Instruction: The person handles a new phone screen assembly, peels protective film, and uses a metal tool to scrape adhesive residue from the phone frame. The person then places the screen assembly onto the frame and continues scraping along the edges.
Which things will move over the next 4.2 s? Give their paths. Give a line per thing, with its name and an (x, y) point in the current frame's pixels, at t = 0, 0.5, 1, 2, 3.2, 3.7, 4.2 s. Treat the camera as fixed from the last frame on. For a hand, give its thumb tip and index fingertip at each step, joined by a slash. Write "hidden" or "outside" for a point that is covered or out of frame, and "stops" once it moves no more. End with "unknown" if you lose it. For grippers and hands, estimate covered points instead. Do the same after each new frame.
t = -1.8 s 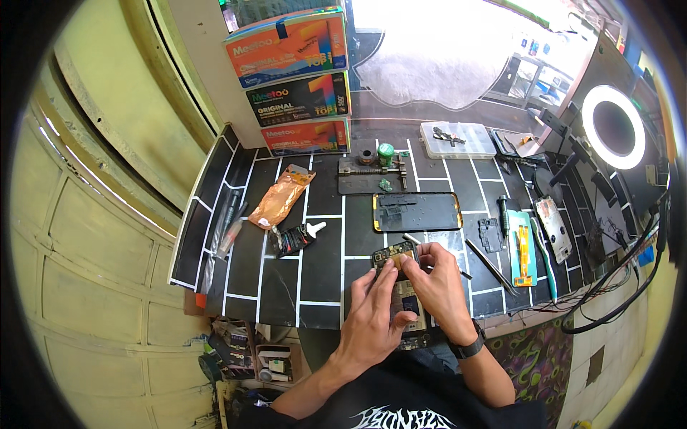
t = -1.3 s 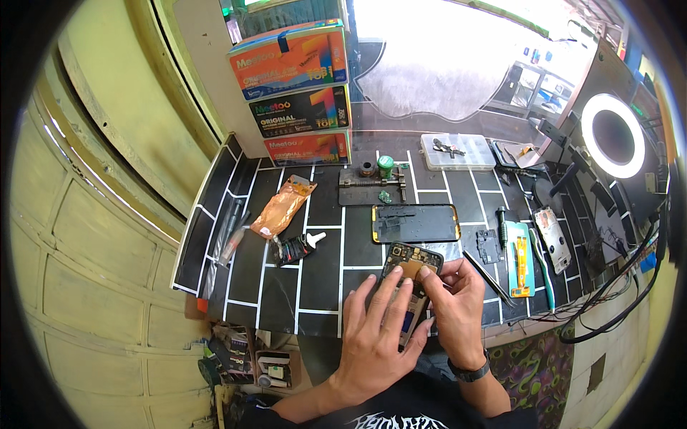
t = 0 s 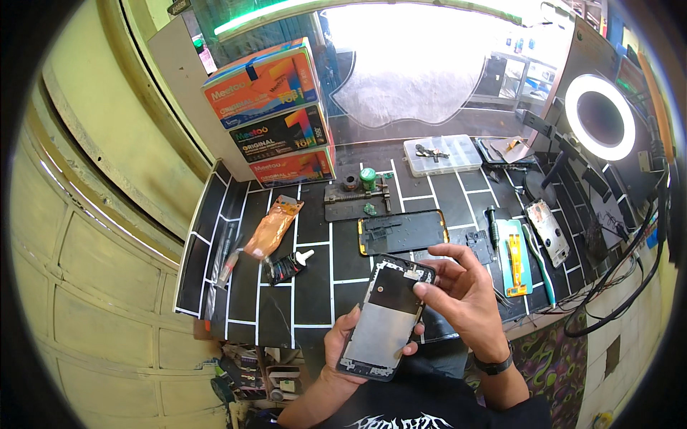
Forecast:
black phone frame with silver plate: (384, 316) (383, 327) (381, 330) (376, 292) (367, 287) (370, 280) (373, 284)
left hand: (344, 305)/(399, 290) (343, 313)/(398, 299) (340, 312)/(394, 296) (335, 275)/(379, 263) (324, 277)/(378, 251) (316, 270)/(386, 248) (303, 287)/(381, 248)
right hand: (419, 286)/(431, 250) (404, 303)/(413, 259) (416, 277)/(419, 251) (399, 318)/(368, 293) (401, 306)/(399, 303) (406, 347)/(412, 327) (405, 344)/(408, 328)

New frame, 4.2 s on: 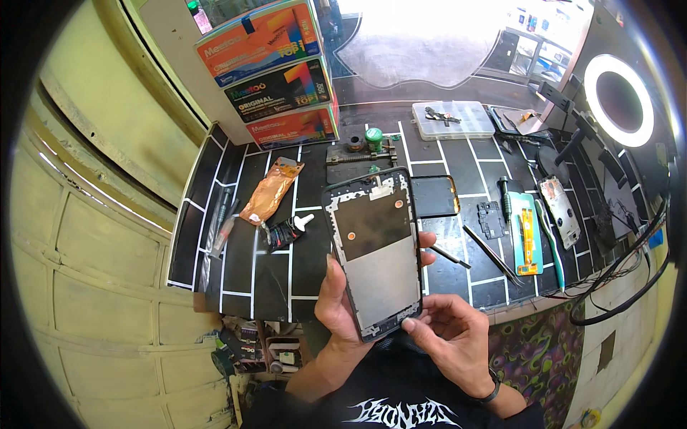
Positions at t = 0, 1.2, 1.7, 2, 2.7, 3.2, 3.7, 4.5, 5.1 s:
black phone frame with silver plate: (378, 253) (328, 263) (325, 281) (335, 293) (335, 306) (335, 313) (338, 313) (335, 311) (333, 298)
curved metal tweezers: (492, 254) (483, 250) (510, 256) (438, 308) (427, 330) (423, 328) (426, 333) (427, 335) (424, 347)
left hand: (299, 256)/(388, 212) (303, 279)/(307, 242) (323, 307)/(286, 261) (342, 324)/(290, 274) (335, 357)/(303, 284) (336, 368)/(304, 286) (344, 371)/(310, 284) (343, 351)/(308, 282) (347, 350)/(315, 284)
right hand: (410, 321)/(414, 304) (473, 254)/(476, 238) (493, 267)/(495, 257) (416, 306)/(419, 296) (403, 335)/(399, 313) (404, 333)/(400, 310) (406, 337)/(403, 316) (410, 333)/(404, 317) (404, 351)/(403, 324)

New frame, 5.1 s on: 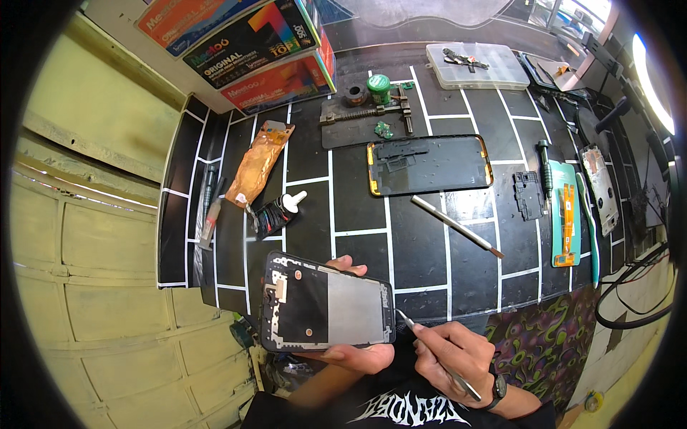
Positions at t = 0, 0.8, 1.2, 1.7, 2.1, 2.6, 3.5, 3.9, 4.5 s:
black phone frame with silver plate: (327, 306) (325, 304) (326, 302) (319, 296) (326, 298) (324, 299) (326, 297) (342, 316) (351, 329)
curved metal tweezers: (439, 356) (435, 346) (440, 353) (455, 315) (463, 324) (464, 334) (457, 324) (439, 312) (437, 304)
left hand: (346, 365)/(303, 293) (350, 360)/(298, 286) (361, 357)/(301, 299) (309, 343)/(266, 278) (322, 349)/(270, 278) (329, 347)/(270, 285) (328, 351)/(269, 278) (376, 370)/(304, 293) (374, 359)/(342, 300)
right hand: (417, 348)/(416, 323) (412, 333)/(413, 308) (420, 336)/(417, 317) (430, 318)/(423, 285) (428, 335)/(419, 296) (428, 340)/(421, 307) (419, 342)/(413, 325) (412, 328)/(409, 283) (412, 318)/(410, 276)

